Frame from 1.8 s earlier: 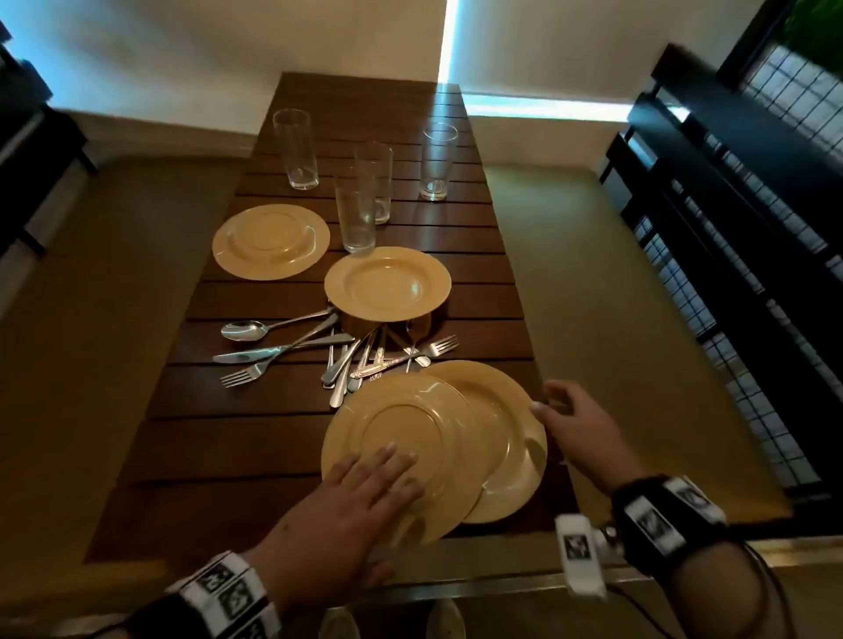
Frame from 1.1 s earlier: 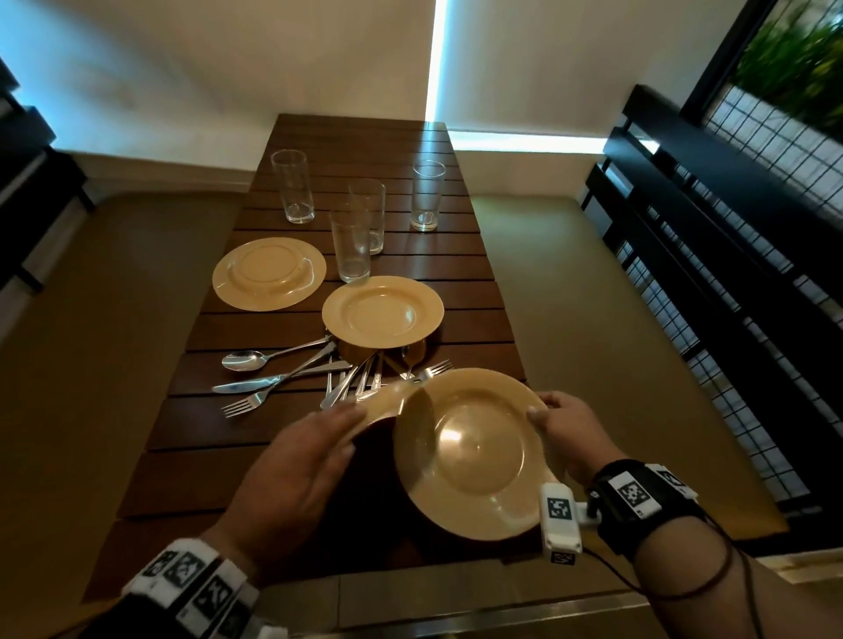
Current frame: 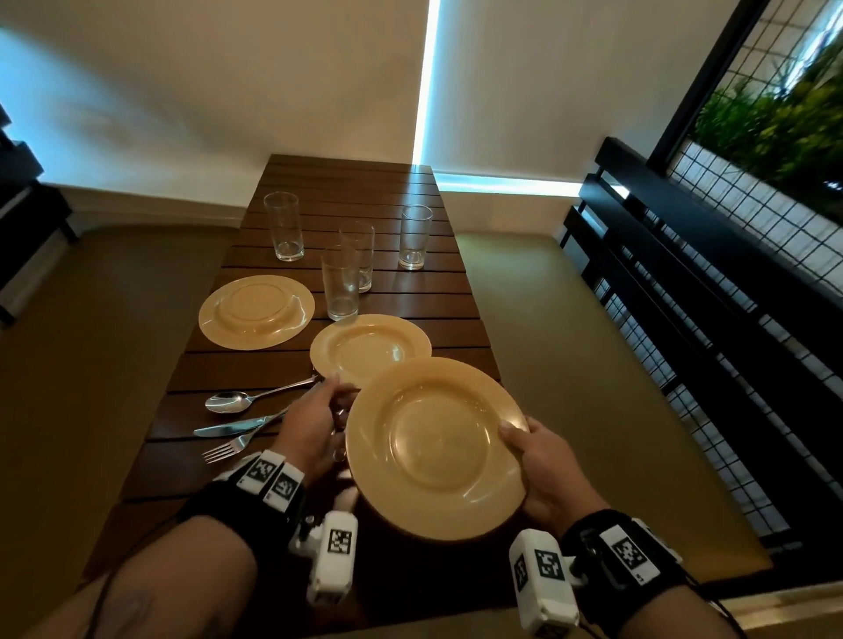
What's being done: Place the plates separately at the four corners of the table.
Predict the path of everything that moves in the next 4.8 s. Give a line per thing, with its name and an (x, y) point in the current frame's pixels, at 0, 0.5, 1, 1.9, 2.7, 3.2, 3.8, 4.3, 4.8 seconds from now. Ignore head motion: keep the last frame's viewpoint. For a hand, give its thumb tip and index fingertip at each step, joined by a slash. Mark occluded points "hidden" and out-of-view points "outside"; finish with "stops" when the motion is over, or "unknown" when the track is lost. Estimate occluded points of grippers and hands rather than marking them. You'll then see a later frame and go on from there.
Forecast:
yellow plate: (436, 447) (491, 451) (472, 421) (446, 416) (441, 408) (449, 414) (434, 397) (434, 388) (452, 418)
yellow plate: (370, 348) (372, 349) (397, 391) hidden hidden hidden hidden hidden hidden
yellow plate: (256, 311) (256, 311) (256, 311) (256, 311) (259, 308) (253, 304) (230, 289) (341, 410) hidden
left hand: (337, 377)/(358, 390) (348, 373)/(344, 376) (365, 411)/(382, 407) (313, 348)/(299, 334) (274, 342)/(280, 315) (262, 337)/(269, 304) (192, 294)/(172, 268) (343, 394)/(337, 355) (364, 407)/(400, 401)
right hand: (505, 429)/(497, 420) (560, 433)/(552, 426) (534, 393)/(523, 391) (500, 385)/(493, 383) (485, 376)/(483, 373) (493, 382)/(488, 377) (494, 368)/(486, 363) (500, 371)/(495, 365) (525, 404)/(520, 373)

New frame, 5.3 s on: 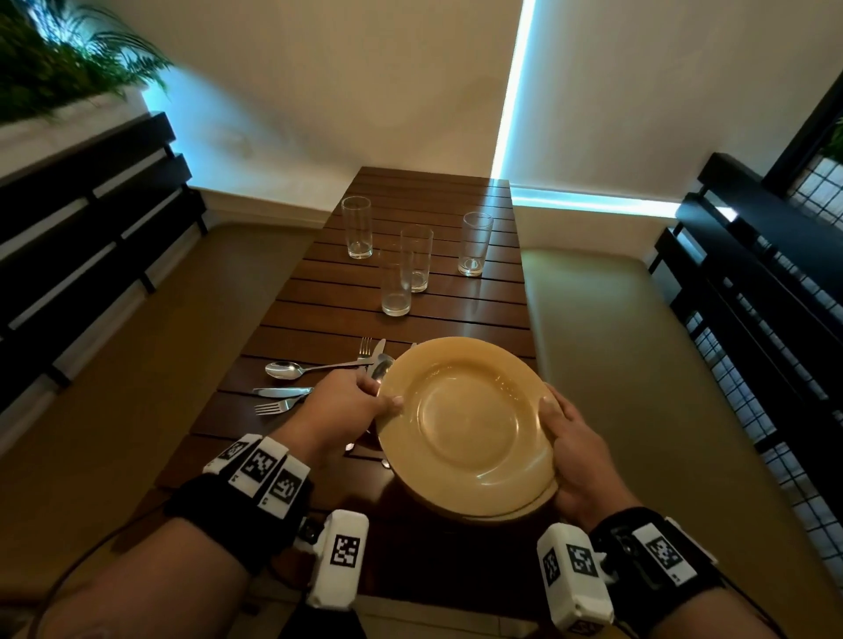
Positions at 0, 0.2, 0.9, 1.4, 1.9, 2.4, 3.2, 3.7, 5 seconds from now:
yellow plate: (466, 424) (448, 408) (286, 323) (307, 319) stops
yellow plate: hidden hidden hidden hidden hidden hidden (484, 463) (444, 452) (236, 473)
yellow plate: hidden hidden hidden hidden hidden hidden hidden (527, 527) (517, 470)
left hand: (403, 400)/(392, 399) (375, 392)/(376, 392) (247, 342)/(246, 344) (270, 339)/(270, 340) (268, 343)/(266, 346) (281, 328)/(274, 333) (419, 419)/(392, 415) (353, 429)/(359, 428) (165, 491)/(157, 496)
right hand: (541, 400)/(537, 387) (548, 401)/(540, 387) (554, 393)/(561, 393) (523, 421)/(532, 385) (523, 418)/(533, 381) (516, 419)/(526, 377) (539, 453)/(542, 407) (558, 438)/(548, 424) (570, 456)/(565, 420)

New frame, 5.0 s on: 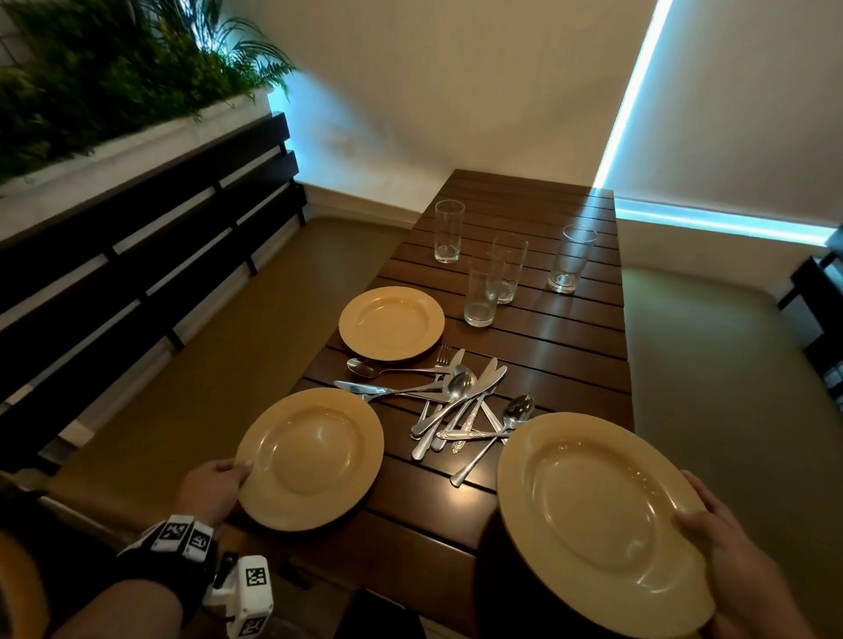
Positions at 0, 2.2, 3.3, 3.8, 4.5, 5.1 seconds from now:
yellow plate: (310, 457) (291, 444) stops
yellow plate: (602, 520) hidden (571, 369) stops
yellow plate: hidden hidden (612, 567) hidden hidden (545, 556)

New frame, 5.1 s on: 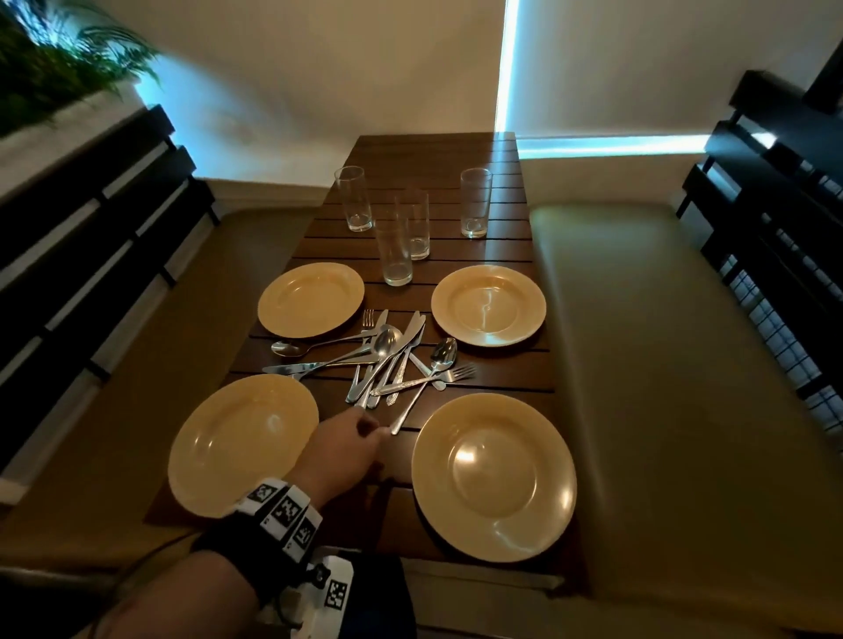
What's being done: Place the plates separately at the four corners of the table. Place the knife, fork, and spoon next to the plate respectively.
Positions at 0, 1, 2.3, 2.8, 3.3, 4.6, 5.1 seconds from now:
bunch of metal cutlery: (391, 358) (391, 358) (409, 332) (399, 331) (436, 341) (482, 368) (473, 369)
table knife: (314, 365) (330, 353) (344, 299) (373, 279) hidden hidden hidden
metal fork: (323, 364) (341, 346) hidden hidden (427, 281) (480, 312) hidden

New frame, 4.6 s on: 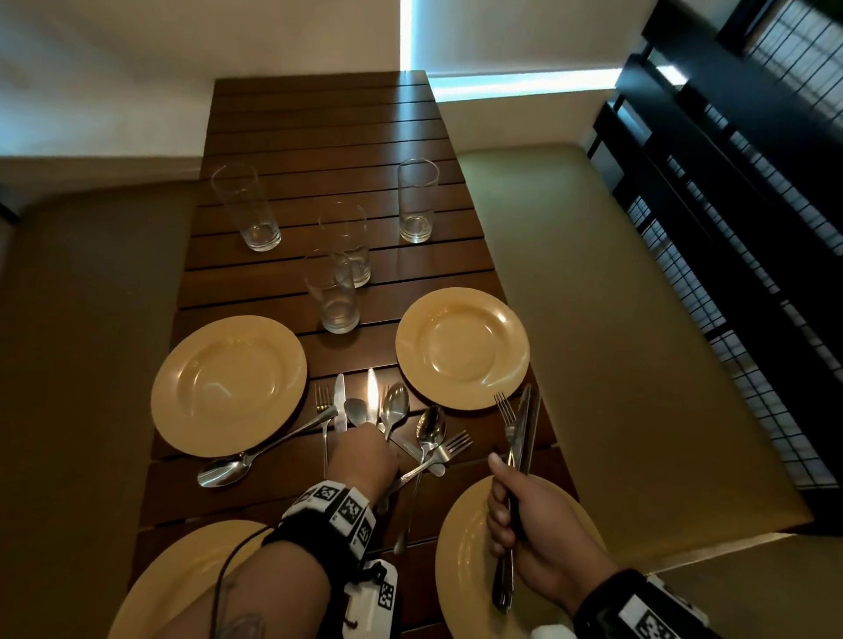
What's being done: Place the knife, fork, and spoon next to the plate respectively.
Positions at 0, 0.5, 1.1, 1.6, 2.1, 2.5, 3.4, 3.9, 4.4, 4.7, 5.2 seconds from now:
bunch of metal cutlery: (512, 487) (496, 481) (491, 475) (515, 483) (511, 480) (522, 478) (400, 431) (379, 360) (363, 360) (375, 365) (453, 442)
metal spoon: (425, 448) (425, 448) (425, 448) (425, 448) (409, 424) (434, 452) (372, 400) (350, 321) (338, 312) (356, 319) hidden
left hand: (383, 450)/(382, 463) (367, 417)/(372, 426) (488, 477)/(489, 471) (422, 464)/(417, 478) (398, 446)/(397, 436) (441, 488)/(428, 469) (381, 419)/(384, 436) (324, 394)/(326, 361) (344, 381)/(392, 392) (358, 400)/(377, 434) (345, 435)/(348, 457)
right hand: (489, 460)/(492, 499) (478, 453)/(451, 466) (480, 449)/(454, 458) (500, 476)/(487, 477) (502, 489)/(486, 477) (492, 456)/(506, 494) (382, 406)/(367, 426) (345, 337)/(345, 365) (279, 372)/(290, 361) (293, 390)/(305, 351) (450, 382)/(445, 404)

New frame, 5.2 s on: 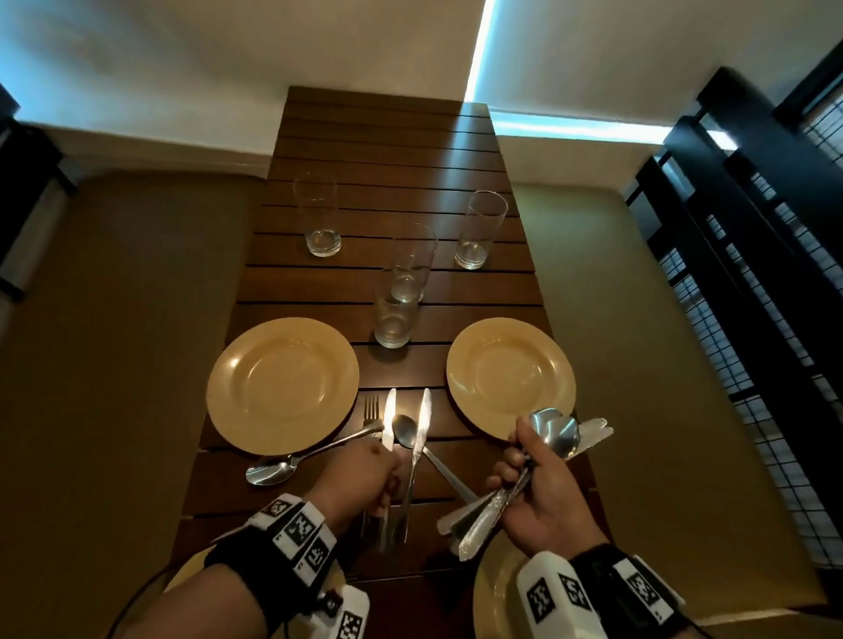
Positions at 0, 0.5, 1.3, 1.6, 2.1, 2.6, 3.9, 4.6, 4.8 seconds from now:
bunch of metal cutlery: (520, 477) (560, 511) (575, 508) (557, 502) (506, 479) (496, 470) (520, 514) (534, 513) (532, 511)
table knife: (416, 455) (423, 435) (432, 424) (441, 414) (501, 420) (493, 431) (515, 488) (527, 487) (526, 485)
metal spoon: (432, 457) (432, 457) (432, 468) (443, 454) (485, 439) hidden hidden hidden hidden
table knife: (389, 428) (389, 428) (389, 428) (389, 428) (389, 428) (389, 428) (407, 448) (383, 440) (422, 447)
metal fork: (370, 419) (370, 419) (370, 419) (370, 419) (370, 419) (370, 419) (370, 419) (382, 440) (419, 447)
left hand: (398, 452)/(400, 475) (412, 472)/(409, 478) (439, 462)/(429, 468) (442, 447)/(439, 460) (491, 477)/(484, 489) (488, 477)/(483, 459) (391, 486)/(389, 472) (385, 476)/(382, 484) (421, 493)/(411, 498)
right hand: (521, 417)/(513, 438) (548, 458)/(543, 481) (572, 451)/(557, 476) (563, 444)/(539, 469) (503, 436)/(461, 441) (470, 444)/(455, 452) (496, 468)/(501, 497) (505, 467)/(512, 492) (502, 467)/(510, 494)

